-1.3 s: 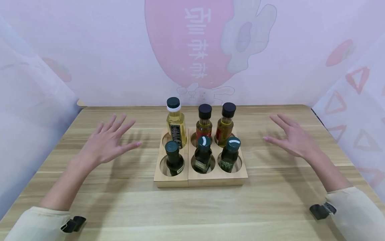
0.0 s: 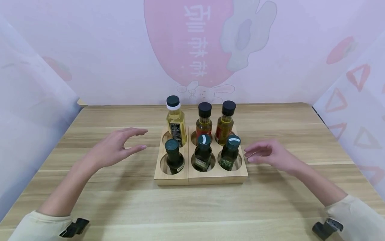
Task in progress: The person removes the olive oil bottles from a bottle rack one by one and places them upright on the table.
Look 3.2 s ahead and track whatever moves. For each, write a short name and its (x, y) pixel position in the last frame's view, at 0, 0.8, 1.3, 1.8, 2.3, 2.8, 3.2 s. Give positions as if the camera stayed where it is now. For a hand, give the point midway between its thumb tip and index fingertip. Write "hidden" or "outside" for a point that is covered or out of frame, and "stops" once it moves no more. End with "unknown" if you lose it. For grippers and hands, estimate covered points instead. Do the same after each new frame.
left hand: (141, 138) (149, 137) (156, 143) (168, 146) stops
right hand: (239, 155) (233, 162) stops

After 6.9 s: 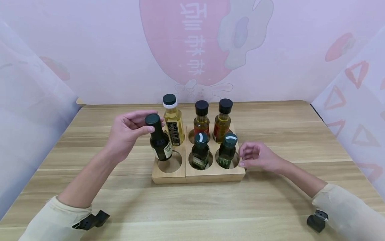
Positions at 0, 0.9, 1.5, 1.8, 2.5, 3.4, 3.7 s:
small round dark olive oil bottle: (160, 139) (148, 134) (144, 130) (143, 128) (139, 123) (134, 119) (133, 116)
left hand: (152, 120) (138, 114) (135, 110) (133, 108) (129, 104) (123, 101) (122, 99)

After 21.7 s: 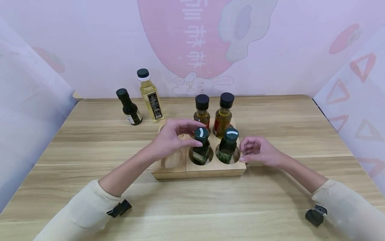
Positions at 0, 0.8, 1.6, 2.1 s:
square dark green olive oil bottle with white-marked cap: (201, 147) (200, 147) (199, 144) (197, 138)
left hand: (196, 136) (196, 135) (193, 132) (190, 125)

